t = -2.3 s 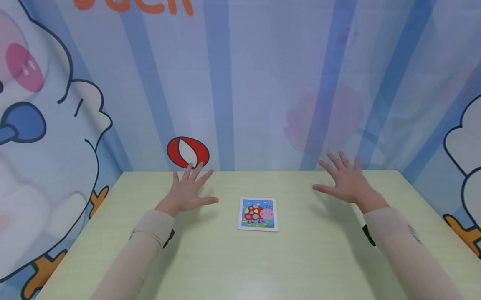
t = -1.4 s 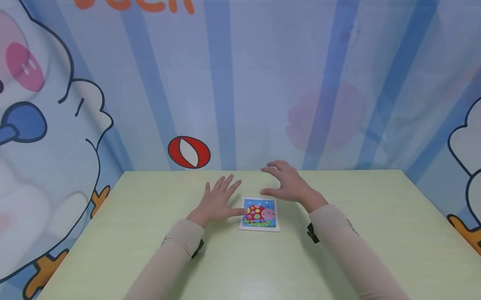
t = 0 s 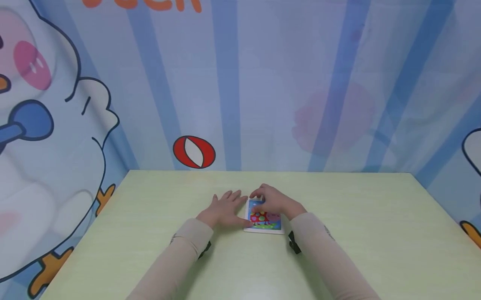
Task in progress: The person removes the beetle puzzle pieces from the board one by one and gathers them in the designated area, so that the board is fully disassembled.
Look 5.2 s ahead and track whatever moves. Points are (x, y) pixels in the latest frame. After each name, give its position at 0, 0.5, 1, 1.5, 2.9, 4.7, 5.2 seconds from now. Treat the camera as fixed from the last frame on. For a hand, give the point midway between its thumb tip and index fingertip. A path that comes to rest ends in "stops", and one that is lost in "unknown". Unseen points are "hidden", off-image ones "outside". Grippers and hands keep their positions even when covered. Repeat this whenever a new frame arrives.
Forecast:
blue corner puzzle piece with red and yellow patch: (254, 204) (254, 204) (254, 205) (254, 204) (260, 197) (308, 193) (308, 194)
right hand: (249, 200) (249, 201) (250, 201) (250, 200) (259, 190) (302, 186) (301, 182)

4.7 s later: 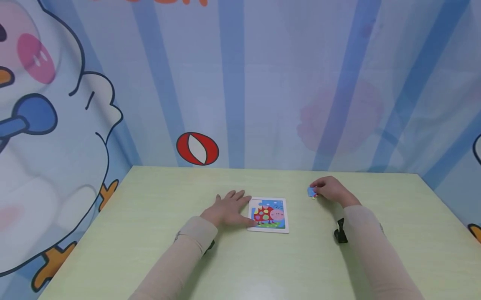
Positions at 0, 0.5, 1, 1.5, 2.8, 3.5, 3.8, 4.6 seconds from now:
right hand: (306, 185) (305, 181) (290, 179) (271, 186) (261, 202) (261, 204) (261, 203) (262, 199)

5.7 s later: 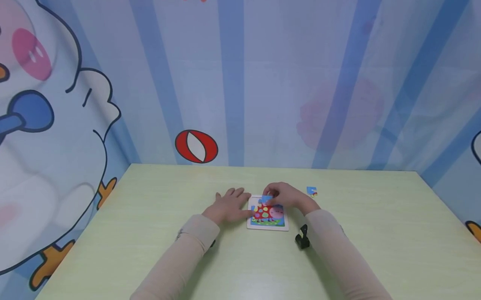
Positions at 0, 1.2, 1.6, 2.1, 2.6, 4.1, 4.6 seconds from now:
blue edge puzzle piece with side tabs: (266, 199) (269, 197) (284, 191) (309, 187) (329, 185) (331, 190) (330, 191)
right hand: (263, 196) (266, 194) (281, 189) (303, 185) (321, 181) (324, 185) (323, 185)

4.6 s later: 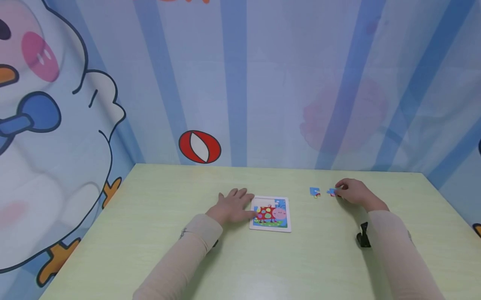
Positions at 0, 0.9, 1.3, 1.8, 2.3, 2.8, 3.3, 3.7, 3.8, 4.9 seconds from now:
right hand: (327, 186) (308, 178) (294, 183) (280, 192) (273, 201) (272, 204) (273, 205) (272, 206) (271, 206) (273, 198)

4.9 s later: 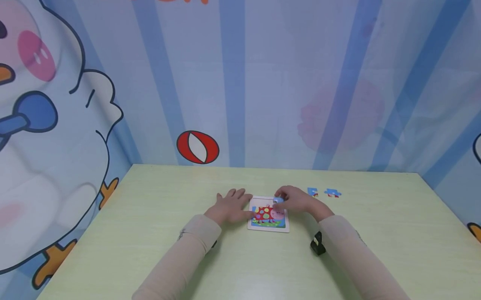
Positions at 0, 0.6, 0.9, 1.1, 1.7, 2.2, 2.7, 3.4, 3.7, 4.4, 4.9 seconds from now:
blue corner puzzle piece with pink tab: (278, 201) (278, 201) (279, 201) (278, 201) (279, 201) (279, 201) (281, 202) (281, 203) (287, 201) (332, 188) (352, 185)
right hand: (271, 199) (273, 199) (273, 199) (273, 198) (274, 199) (274, 199) (275, 201) (277, 201) (283, 199) (321, 186) (338, 182)

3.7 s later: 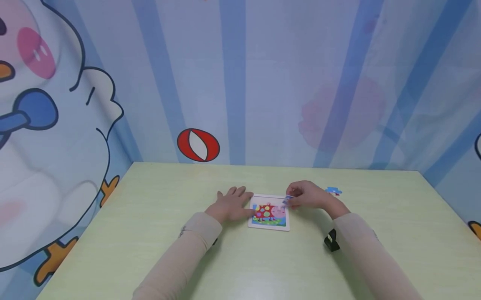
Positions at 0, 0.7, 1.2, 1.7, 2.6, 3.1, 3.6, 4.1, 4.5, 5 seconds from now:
blue corner puzzle piece with pink tab: (288, 199) (333, 186) (353, 183) (355, 188) (352, 190) stops
right hand: (284, 197) (322, 184) (339, 180) (344, 184) (344, 187) (345, 188) (339, 182) (312, 177) (283, 189) (262, 197)

